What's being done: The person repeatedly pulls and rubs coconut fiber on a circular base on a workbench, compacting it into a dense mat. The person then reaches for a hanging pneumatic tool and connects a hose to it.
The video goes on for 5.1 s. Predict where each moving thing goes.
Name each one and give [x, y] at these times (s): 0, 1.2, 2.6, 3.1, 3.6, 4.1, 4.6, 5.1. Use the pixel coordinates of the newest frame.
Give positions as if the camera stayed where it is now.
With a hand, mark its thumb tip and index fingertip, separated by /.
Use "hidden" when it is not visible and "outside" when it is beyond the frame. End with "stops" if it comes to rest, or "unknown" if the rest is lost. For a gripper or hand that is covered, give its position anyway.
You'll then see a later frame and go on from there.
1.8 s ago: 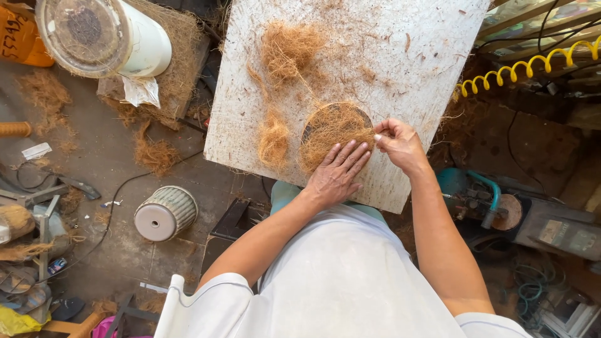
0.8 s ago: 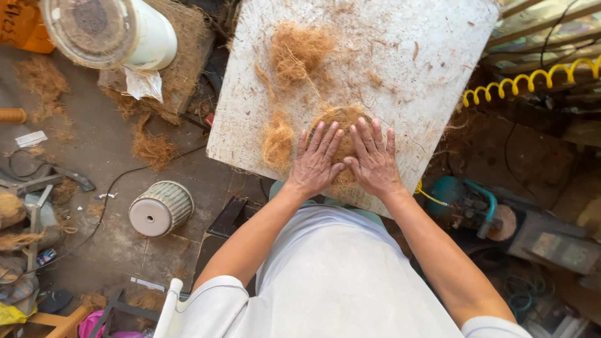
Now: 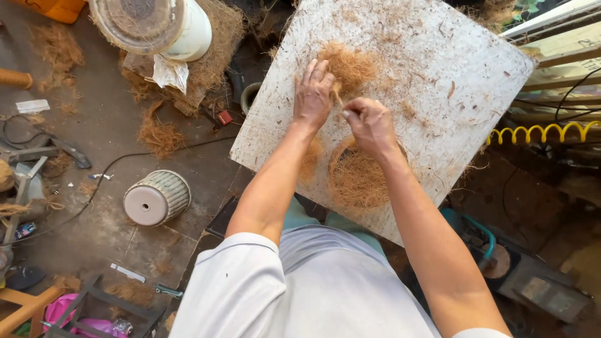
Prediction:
large ball of coconut fiber: [346, 68] [348, 73] [354, 48] [346, 49] stops
small tuft of coconut fiber: hidden hidden [428, 163] [394, 172] [400, 175] [394, 176] [423, 173] [387, 156]
left hand: [335, 84]/[334, 81] [339, 66]/[341, 64] [337, 101]/[347, 43] [384, 177]/[381, 169] [397, 177]/[392, 173] [386, 169]/[386, 167] [335, 124]/[338, 118] [353, 175]/[355, 168]
right hand: [346, 113]/[343, 112] [349, 89]/[348, 65] [436, 161]/[438, 151] [398, 172]/[401, 166] [392, 178]/[396, 169] [383, 183]/[391, 165] [412, 177]/[421, 166] [376, 162]/[384, 149]

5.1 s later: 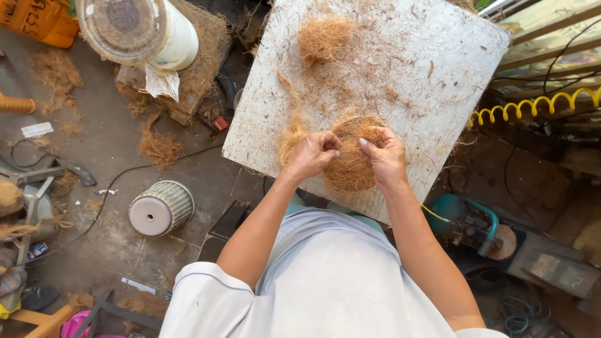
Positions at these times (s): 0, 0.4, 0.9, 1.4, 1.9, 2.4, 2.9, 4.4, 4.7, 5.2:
small tuft of coconut fiber: [370, 135] [363, 138] [368, 133] [358, 131] [365, 134] [371, 130] [380, 123] [370, 124] [382, 130] hidden
left hand: [337, 155]/[339, 149] [345, 152]/[337, 136] [327, 140]/[328, 140] [343, 146]/[339, 146] [325, 137]/[324, 140] [355, 176]/[341, 142] [364, 175]/[350, 138] [363, 121]/[358, 122] [360, 118]/[354, 120] [384, 156]/[387, 134]
right hand: [360, 142]/[367, 129] [353, 143]/[363, 128] [355, 141]/[364, 126] [346, 139]/[354, 127] [354, 141]/[361, 129] [359, 136]/[365, 127] [374, 119]/[372, 118] [377, 128]/[375, 128] [391, 132]/[387, 135] [387, 141]/[390, 142]

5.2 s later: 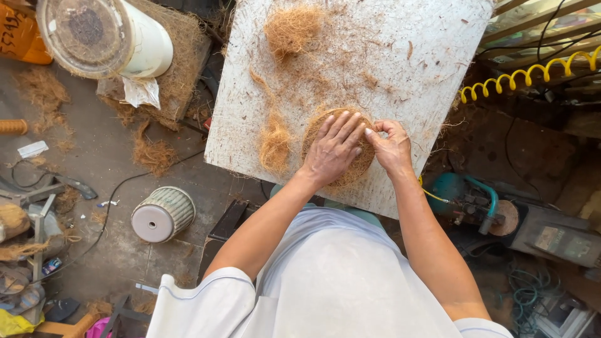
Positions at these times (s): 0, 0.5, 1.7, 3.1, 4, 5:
left hand: [363, 149]/[364, 126] [364, 159]/[362, 125] [356, 155]/[354, 133] [345, 159]/[348, 129] [335, 187]/[337, 153] [333, 194]/[345, 170]
right hand: [367, 132]/[370, 133] [368, 130]/[372, 130] [348, 116]/[352, 113] [368, 149]/[380, 122] [340, 183]/[339, 191] [350, 173]/[352, 179]

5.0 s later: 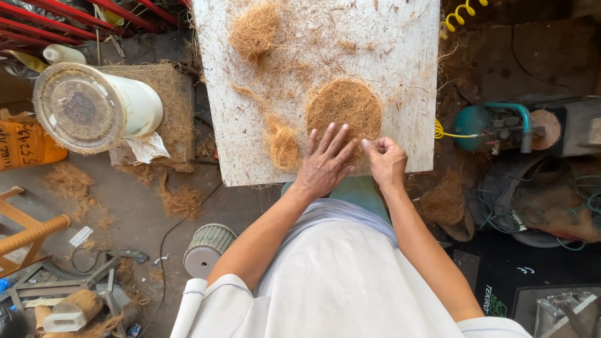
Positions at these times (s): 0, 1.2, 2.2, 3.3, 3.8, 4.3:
left hand: [356, 168]/[359, 139] [339, 136]/[330, 105] [269, 157]/[263, 146] [306, 142]/[305, 142] [307, 146]/[302, 143] [333, 169]/[331, 171]
right hand: [365, 142]/[370, 147] [355, 132]/[360, 100] [354, 140]/[352, 139] [328, 163]/[323, 149] [332, 160]/[327, 147] [342, 174]/[341, 174]

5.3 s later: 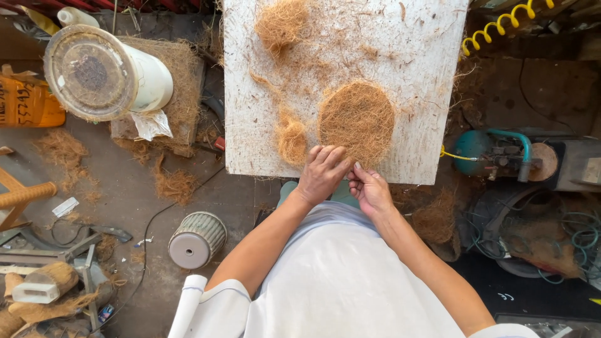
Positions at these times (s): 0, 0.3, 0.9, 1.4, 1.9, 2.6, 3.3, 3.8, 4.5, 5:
left hand: [348, 165]/[350, 160] [348, 158]/[346, 157] [369, 164]/[368, 130] [373, 162]/[374, 129] [379, 162]/[363, 120] [374, 143]/[353, 106] [339, 109]/[314, 89] [328, 98]/[311, 83] [326, 101]/[328, 94] [326, 115]/[323, 114]
right hand: [354, 165]/[354, 172] [372, 163]/[372, 169] [389, 152]/[401, 143] [387, 128]/[403, 114] [377, 123]/[386, 95] [370, 116]/[372, 82] [371, 57]/[355, 56] [340, 68]/[327, 69] [358, 47]/[351, 43] [355, 107]/[345, 108]

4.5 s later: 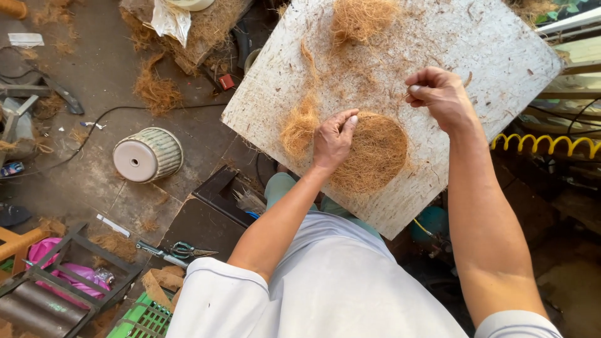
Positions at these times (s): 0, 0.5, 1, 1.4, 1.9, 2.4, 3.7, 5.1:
left hand: [354, 119]/[359, 114] [345, 133]/[343, 130] [348, 126]/[350, 130] [350, 127]/[353, 127] [355, 121]/[350, 110] [336, 134]/[338, 130] [334, 147]/[330, 149] [372, 193]/[387, 161]
right hand: [412, 92]/[409, 83] [374, 142]/[366, 137] [356, 150]/[355, 130] [354, 150]/[356, 129] [354, 151]/[357, 128] [350, 161]/[357, 134] [338, 160]/[345, 133] [392, 185]/[418, 171]

